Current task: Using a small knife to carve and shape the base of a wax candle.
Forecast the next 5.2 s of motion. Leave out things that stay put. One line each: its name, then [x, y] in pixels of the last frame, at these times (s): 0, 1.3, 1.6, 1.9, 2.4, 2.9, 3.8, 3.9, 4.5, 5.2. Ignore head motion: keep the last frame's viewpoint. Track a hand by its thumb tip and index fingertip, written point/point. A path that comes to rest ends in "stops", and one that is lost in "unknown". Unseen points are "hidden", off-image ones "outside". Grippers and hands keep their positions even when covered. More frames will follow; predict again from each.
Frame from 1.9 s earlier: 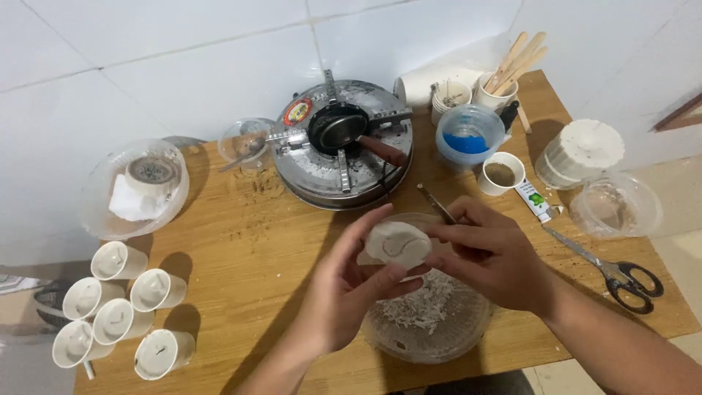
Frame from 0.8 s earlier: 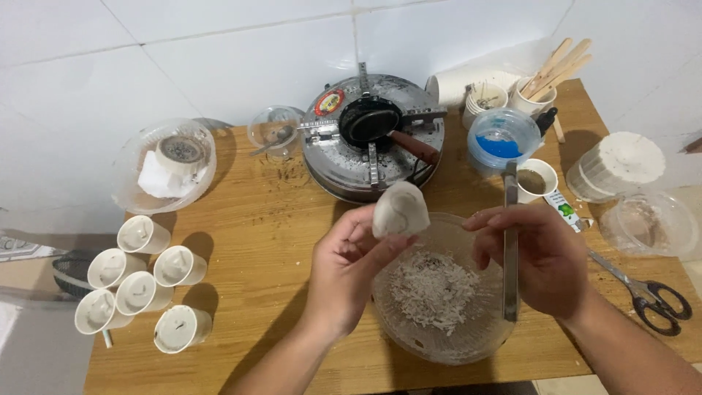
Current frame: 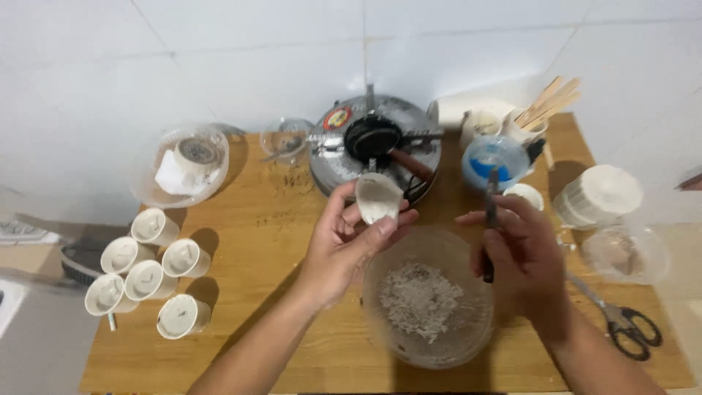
white wax candle: [378, 199] [428, 82] [437, 82] [435, 78] [446, 87] [475, 105] [470, 99] [471, 98] [468, 98] [472, 78]
small metal utility knife: [490, 223] [579, 39] [593, 37] [566, 50] [548, 46] [589, 37] [540, 88] [538, 88] [517, 109] [519, 124]
left hand: [386, 226]/[381, 187] [444, 99]/[425, 74] [442, 90]/[426, 61] [431, 79]/[412, 39] [437, 79]/[415, 54] [470, 96]/[465, 73] [464, 100]/[457, 74] [461, 98]/[457, 75] [453, 93]/[457, 66] [453, 106]/[450, 30]
right hand: [489, 229]/[488, 207] [587, 70]/[554, 34] [588, 71]/[552, 65] [540, 87]/[538, 83] [521, 86]/[496, 86] [587, 61]/[513, 57] [566, 78]/[485, 80] [557, 82]/[489, 72] [549, 105]/[498, 68] [545, 117]/[529, 45]

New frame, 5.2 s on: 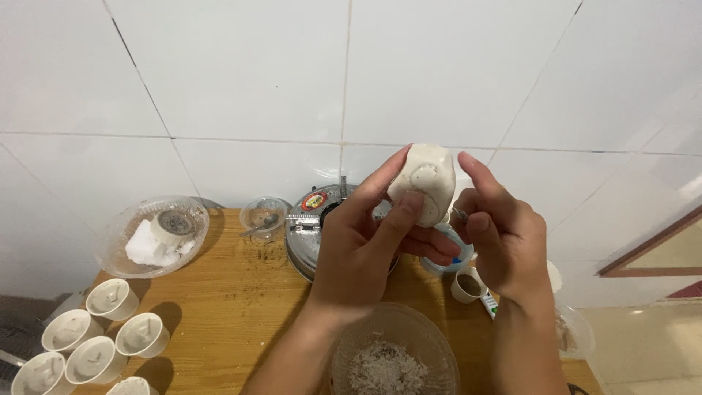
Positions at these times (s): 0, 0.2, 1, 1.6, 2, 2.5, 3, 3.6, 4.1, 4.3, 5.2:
white wax candle: [424, 182] [429, 185] [437, 202] [429, 205] stops
small metal utility knife: [461, 215] [456, 217] [478, 232] [469, 232] [470, 233] [465, 230] [465, 229] [462, 227] [461, 227] [459, 227] [453, 224]
left hand: [412, 200]/[410, 149] [415, 204]/[415, 150] [416, 200]/[435, 171] [416, 197]/[429, 172] [417, 198]/[430, 177] [414, 195]/[428, 177] [413, 196]/[429, 177] [413, 196]/[429, 178] [412, 197]/[431, 178] [413, 196]/[431, 179] [414, 197]/[434, 183]
right hand: [477, 212]/[464, 161] [476, 220]/[465, 174] [467, 234]/[475, 174] [455, 233]/[461, 182] [454, 233]/[459, 183] [451, 230]/[455, 183] [449, 230]/[455, 183] [447, 228]/[452, 183] [449, 227]/[453, 184] stops

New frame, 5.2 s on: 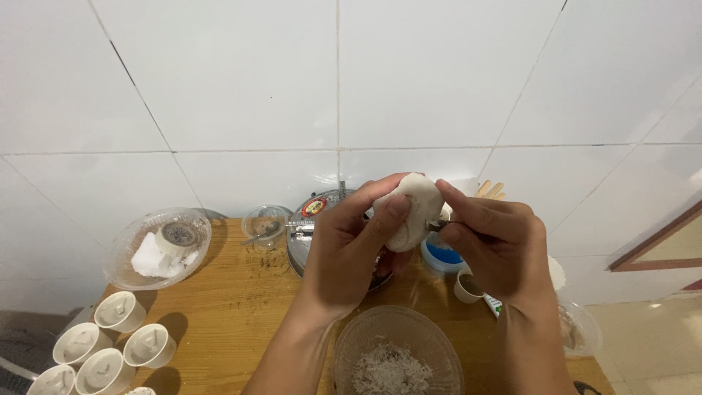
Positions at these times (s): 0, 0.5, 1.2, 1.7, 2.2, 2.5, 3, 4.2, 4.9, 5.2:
white wax candle: [412, 210] [413, 210] [415, 215] [408, 211] [413, 212] [419, 217] [410, 212] [412, 218] [410, 219] [407, 223]
small metal utility knife: [445, 224] [443, 226] [452, 220] [454, 235] [449, 232] [455, 226] [453, 237] stops
left hand: [400, 199]/[422, 184] [399, 202]/[422, 183] [403, 205]/[426, 187] [392, 187]/[403, 223] [398, 190]/[414, 219] [404, 196]/[429, 214] [396, 189]/[404, 220] [399, 193]/[416, 216] [401, 195]/[420, 216] [402, 197]/[424, 215]
right hand: [445, 223]/[441, 188] [443, 225]/[441, 189] [452, 221]/[448, 194] [430, 235]/[435, 181] [436, 233]/[440, 181] [451, 223]/[444, 187] [433, 236]/[435, 182] [433, 235]/[435, 186] [428, 241]/[433, 187] [425, 243]/[430, 190]

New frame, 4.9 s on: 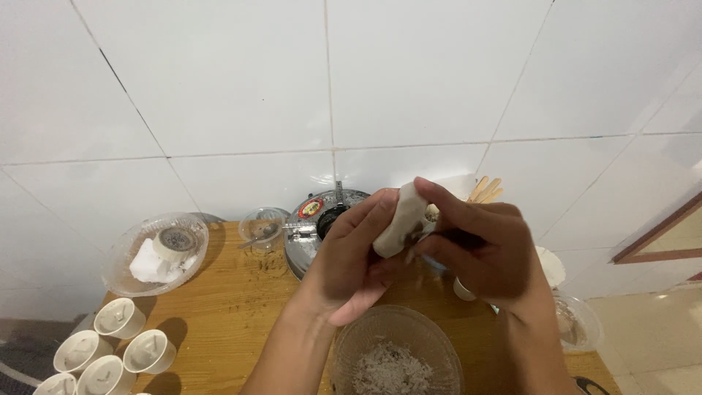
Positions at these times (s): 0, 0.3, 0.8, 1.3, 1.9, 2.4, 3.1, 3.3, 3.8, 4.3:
small metal utility knife: [450, 236] [446, 238] [435, 219] [438, 241] [444, 228] [442, 242] [438, 220] [439, 243] [445, 239] [442, 224]
left hand: [392, 196]/[412, 216] [393, 197]/[416, 214] [395, 197]/[414, 218] [375, 187]/[405, 203] [380, 192]/[414, 196] [389, 192]/[402, 227] [393, 194]/[410, 224] [380, 189]/[396, 218] [377, 191]/[413, 199] [382, 193]/[415, 201]
right hand: [422, 240]/[425, 186] [419, 242]/[422, 189] [435, 222]/[426, 189] [414, 245]/[419, 179] [437, 229]/[429, 185] [416, 250]/[418, 183] [437, 225]/[427, 187] [415, 247]/[416, 178] [426, 242]/[423, 182] [440, 227]/[430, 186]

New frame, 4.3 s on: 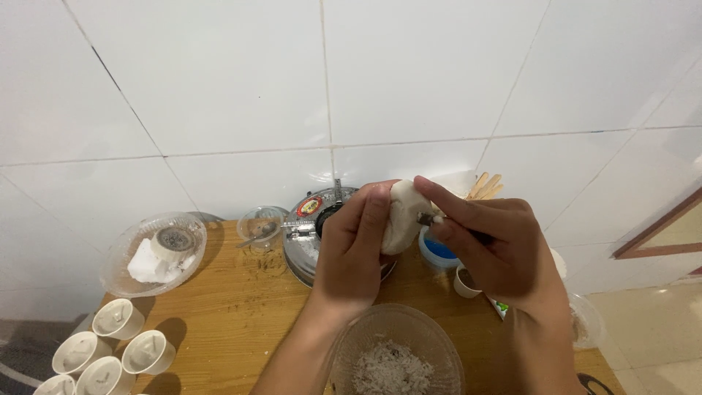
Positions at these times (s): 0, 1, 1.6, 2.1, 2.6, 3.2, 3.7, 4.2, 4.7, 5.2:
small metal utility knife: [441, 222] [451, 231] [442, 245] [447, 236] [444, 227] [448, 223] [444, 245] [456, 235] [454, 225] [459, 229]
left hand: [379, 191]/[413, 199] [398, 195]/[410, 226] [381, 189]/[402, 223] [383, 190]/[409, 214] [382, 189]/[404, 215] [385, 187]/[398, 225] [391, 189]/[410, 222] [399, 194]/[399, 234] [397, 191]/[404, 230] [391, 191]/[398, 227]
right hand: [439, 224]/[428, 183] [438, 232]/[427, 185] [423, 248]/[418, 176] [431, 238]/[423, 181] [437, 227]/[424, 180] [442, 223]/[427, 181] [417, 252]/[415, 178] [435, 240]/[421, 185] [443, 229]/[427, 189] [441, 234]/[428, 186]

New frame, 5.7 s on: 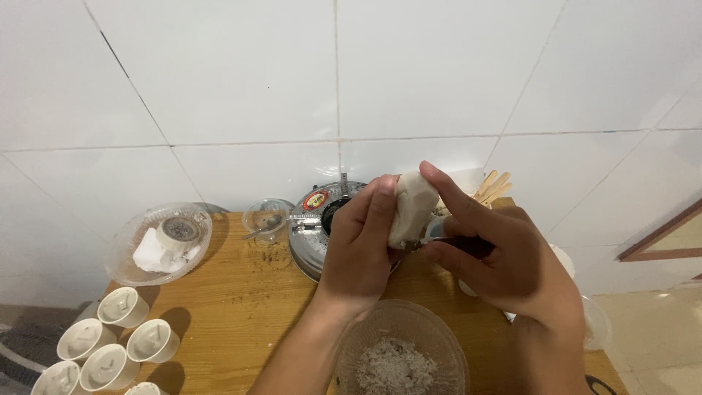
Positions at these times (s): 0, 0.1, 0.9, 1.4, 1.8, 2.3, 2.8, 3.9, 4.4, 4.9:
small metal utility knife: [452, 244] [451, 243] [463, 233] [460, 245] [462, 241] [460, 235] [462, 232] [459, 225] stops
left hand: [387, 181]/[403, 218] [386, 181]/[403, 217] [394, 185]/[412, 220] [393, 188]/[425, 206] [394, 191]/[425, 196] [390, 189]/[425, 193] [389, 186]/[422, 198] [388, 186]/[421, 192] [389, 187]/[420, 199] [389, 186]/[416, 209]
right hand: [432, 244]/[430, 169] [429, 247]/[431, 172] [443, 236]/[437, 176] [437, 250]/[432, 176] [442, 242]/[437, 178] [442, 239]/[438, 177] [443, 232]/[436, 177] [445, 225]/[435, 178] stops

